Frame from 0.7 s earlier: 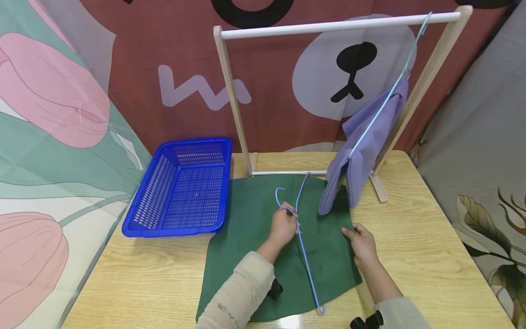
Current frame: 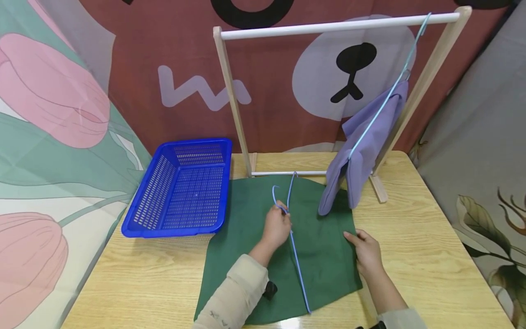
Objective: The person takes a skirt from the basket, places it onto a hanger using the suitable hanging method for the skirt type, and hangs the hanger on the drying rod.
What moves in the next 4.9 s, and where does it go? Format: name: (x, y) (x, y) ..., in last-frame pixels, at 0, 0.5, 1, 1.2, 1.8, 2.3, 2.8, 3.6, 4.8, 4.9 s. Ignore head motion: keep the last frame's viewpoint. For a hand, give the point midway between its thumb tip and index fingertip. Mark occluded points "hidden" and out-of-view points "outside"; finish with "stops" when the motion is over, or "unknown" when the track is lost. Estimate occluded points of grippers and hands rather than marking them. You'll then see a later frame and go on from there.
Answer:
blue wire hanger: (292, 236) (285, 237) (279, 239) (276, 240) (276, 240) (278, 234) (280, 226) (281, 218) (288, 209) (289, 208)
green skirt: (283, 250) (283, 250) (285, 250) (285, 250) (286, 251) (289, 247) (291, 245) (288, 240) (281, 238) (281, 238)
left hand: (291, 213) (284, 213) (278, 212) (276, 212) (276, 209) (278, 204) (280, 196) (281, 188) (287, 175) (287, 174)
right hand: (348, 232) (348, 232) (350, 233) (351, 235) (354, 246) (356, 251) (352, 251) (336, 249) (297, 254) (298, 253)

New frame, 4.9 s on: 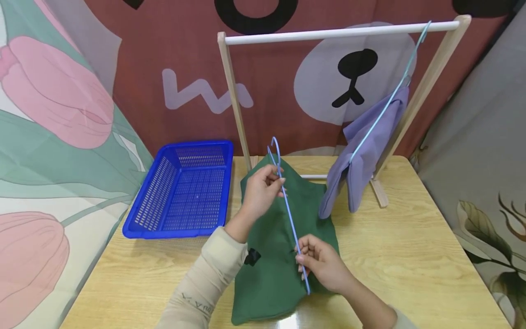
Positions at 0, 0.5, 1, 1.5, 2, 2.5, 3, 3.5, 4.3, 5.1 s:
blue wire hanger: (289, 210) (296, 186) (303, 165) (310, 147) (306, 133) (302, 116) (292, 103) (285, 99) (285, 96) (290, 105)
green skirt: (281, 240) (286, 233) (293, 217) (299, 207) (295, 196) (290, 179) (286, 170) (280, 167) (279, 164) (285, 172)
left hand: (288, 176) (279, 162) (249, 140) (239, 122) (237, 109) (237, 102) (236, 99) stops
right hand: (298, 256) (311, 235) (322, 213) (332, 196) (326, 179) (320, 161) (313, 147) (306, 140) (304, 131) (309, 140)

